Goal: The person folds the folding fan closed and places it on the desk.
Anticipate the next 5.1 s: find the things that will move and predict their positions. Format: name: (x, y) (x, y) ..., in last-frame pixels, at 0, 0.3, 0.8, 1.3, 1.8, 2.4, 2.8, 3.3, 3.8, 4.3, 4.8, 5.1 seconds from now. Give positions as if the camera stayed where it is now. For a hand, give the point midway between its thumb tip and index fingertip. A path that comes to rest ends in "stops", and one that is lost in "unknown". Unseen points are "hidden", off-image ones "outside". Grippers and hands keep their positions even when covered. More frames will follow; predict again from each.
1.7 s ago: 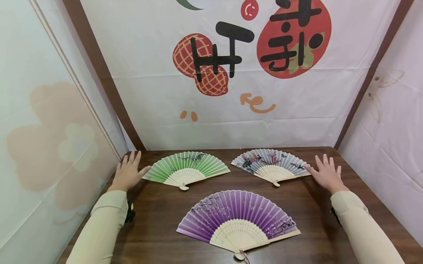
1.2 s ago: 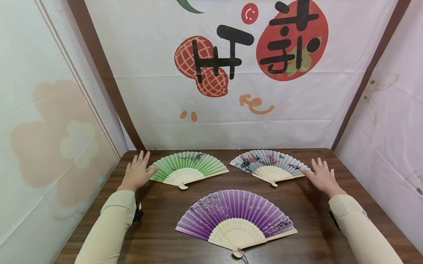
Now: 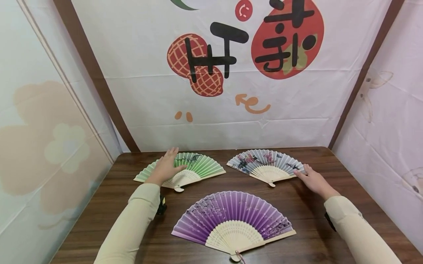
left hand: (174, 157) (182, 158) (192, 157) (203, 159) (207, 159) (214, 161) (217, 162) stops
right hand: (290, 168) (290, 169) (290, 170) (288, 172) (287, 176) (280, 177) (278, 177) (276, 176) (274, 176) (271, 177) stops

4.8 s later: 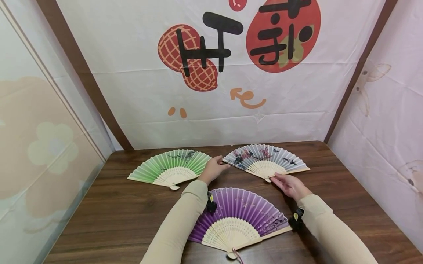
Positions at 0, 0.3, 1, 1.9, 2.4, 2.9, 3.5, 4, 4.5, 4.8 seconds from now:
grey floral folding fan: (264, 159) (264, 157) (254, 154) (245, 156) (241, 156) (237, 156) (235, 155) (233, 156) stops
left hand: (217, 160) (216, 159) (202, 155) (190, 157) (188, 159) (187, 163) (188, 162) stops
right hand: (266, 174) (267, 173) (257, 173) (248, 176) (245, 177) (241, 177) (239, 176) (236, 176) stops

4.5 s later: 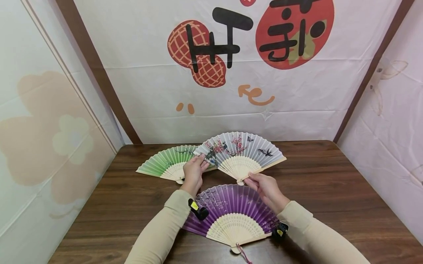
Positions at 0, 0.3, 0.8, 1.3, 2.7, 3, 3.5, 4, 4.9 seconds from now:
grey floral folding fan: (239, 154) (239, 155) (238, 156) (237, 157) (236, 160) (236, 160) stops
right hand: (240, 174) (240, 175) (238, 176) (237, 177) (235, 180) stops

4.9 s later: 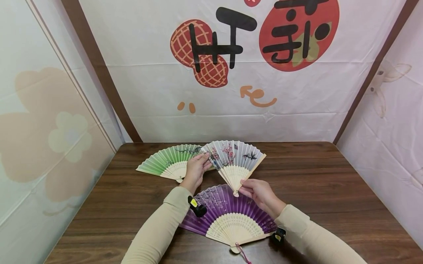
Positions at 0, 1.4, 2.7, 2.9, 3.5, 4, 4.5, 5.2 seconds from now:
grey floral folding fan: (233, 164) (232, 167) (231, 169) (230, 169) stops
right hand: (233, 182) (229, 184) (226, 188) (225, 189) stops

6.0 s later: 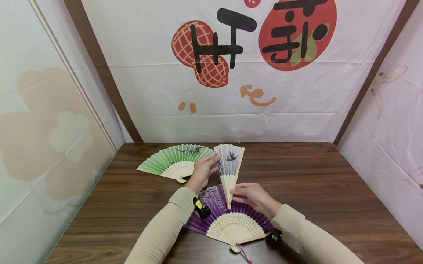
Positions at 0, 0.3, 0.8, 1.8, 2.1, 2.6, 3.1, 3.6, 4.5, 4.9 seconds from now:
grey floral folding fan: (229, 171) (228, 172) (228, 173) (227, 175) (227, 175) (226, 175) (226, 175) (226, 171) (244, 159) (255, 157)
left hand: (210, 155) (210, 156) (212, 156) (214, 157) (214, 158) (214, 158) (215, 158) (214, 154) (233, 159) (244, 165)
right hand: (223, 189) (222, 190) (221, 191) (220, 193) (219, 192) (219, 191) (218, 191) (220, 191) (236, 177) (247, 173)

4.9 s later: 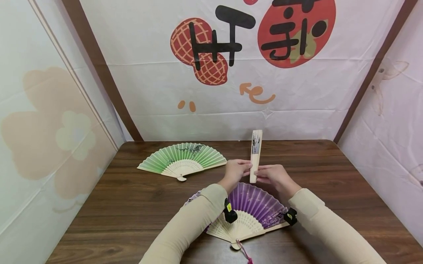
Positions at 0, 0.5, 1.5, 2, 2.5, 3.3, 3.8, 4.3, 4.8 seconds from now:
grey floral folding fan: (255, 155) (257, 159) (260, 162) stops
left hand: (243, 163) (247, 167) (250, 172) (251, 172) (251, 170) (202, 169) (180, 185) (169, 201) (169, 210)
right hand: (247, 171) (251, 171) (254, 173) (255, 174) (260, 171) (257, 186) (250, 203) (249, 226) (247, 238)

